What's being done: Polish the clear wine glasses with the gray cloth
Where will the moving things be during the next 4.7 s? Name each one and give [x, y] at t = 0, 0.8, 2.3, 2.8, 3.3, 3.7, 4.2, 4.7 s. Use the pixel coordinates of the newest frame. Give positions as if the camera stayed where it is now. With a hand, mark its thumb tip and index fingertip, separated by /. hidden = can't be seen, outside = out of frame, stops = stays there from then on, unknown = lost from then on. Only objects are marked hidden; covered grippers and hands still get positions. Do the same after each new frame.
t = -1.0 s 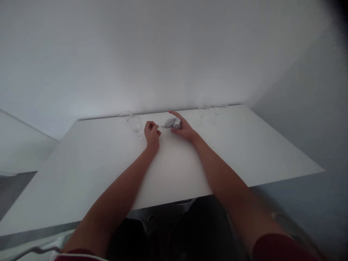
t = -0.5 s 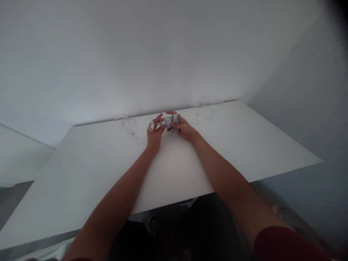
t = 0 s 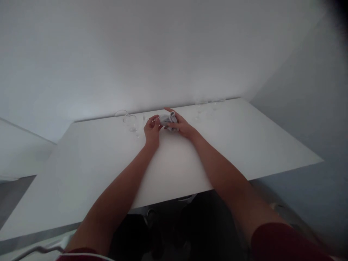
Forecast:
clear wine glass: [162, 121] [168, 118] [170, 122] [173, 123] [165, 121] [167, 122] [174, 119] [169, 119]
gray cloth: [169, 120] [174, 116] [176, 121] [179, 120] [173, 119] [175, 120] [182, 115] [183, 115]
left hand: [160, 117]/[159, 116] [165, 118]/[164, 117] [172, 124]/[171, 116] [176, 128]/[173, 117] [166, 120]/[166, 115] [168, 122]/[168, 116] [164, 119]/[170, 117] [172, 128]/[164, 121]
right hand: [168, 123]/[166, 109] [169, 122]/[170, 110] [173, 118]/[171, 112] [175, 113]/[174, 113] [172, 115]/[170, 112] [173, 114]/[169, 110] [178, 109]/[181, 108] [185, 106]/[181, 106]

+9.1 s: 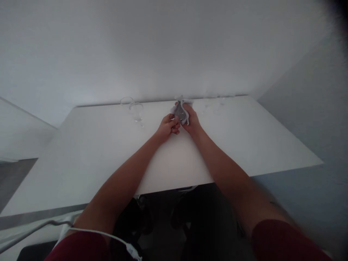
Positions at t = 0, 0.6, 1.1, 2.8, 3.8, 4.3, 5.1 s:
clear wine glass: [178, 115] [179, 114] [179, 115] [172, 114] [166, 115] [165, 115] [169, 111]
gray cloth: [181, 110] [182, 105] [182, 106] [172, 106] [171, 124] [170, 122] [187, 111]
left hand: [182, 116]/[174, 119] [181, 119]/[172, 119] [182, 117]/[175, 122] [179, 118]/[176, 118] [169, 108]/[172, 108] [163, 104]/[170, 105] [175, 112]/[170, 105]
right hand: [182, 102]/[178, 105] [176, 105]/[179, 103] [177, 106]/[180, 103] [169, 110]/[174, 106] [166, 125]/[166, 121] [164, 124]/[166, 120] [190, 101]/[184, 106]

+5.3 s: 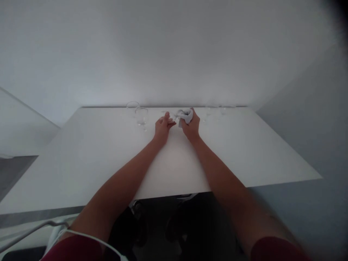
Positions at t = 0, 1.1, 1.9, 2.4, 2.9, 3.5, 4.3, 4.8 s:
clear wine glass: [170, 117] [168, 119] [165, 117] [171, 117] [211, 107] [229, 117] [226, 117] [224, 118]
gray cloth: [186, 117] [178, 126] [186, 120] [178, 125] [204, 115] [229, 124] stops
left hand: [168, 112]/[170, 117] [170, 114]/[170, 113] [165, 112]/[166, 109] [176, 118]/[170, 109] [172, 114]/[169, 128] [189, 146]/[172, 143] stops
right hand: [181, 115]/[184, 116] [178, 118]/[176, 121] [182, 113]/[183, 117] [172, 127]/[175, 130] [202, 113]/[201, 117] [224, 122]/[225, 126] [222, 125]/[224, 126] [220, 126]/[225, 128]

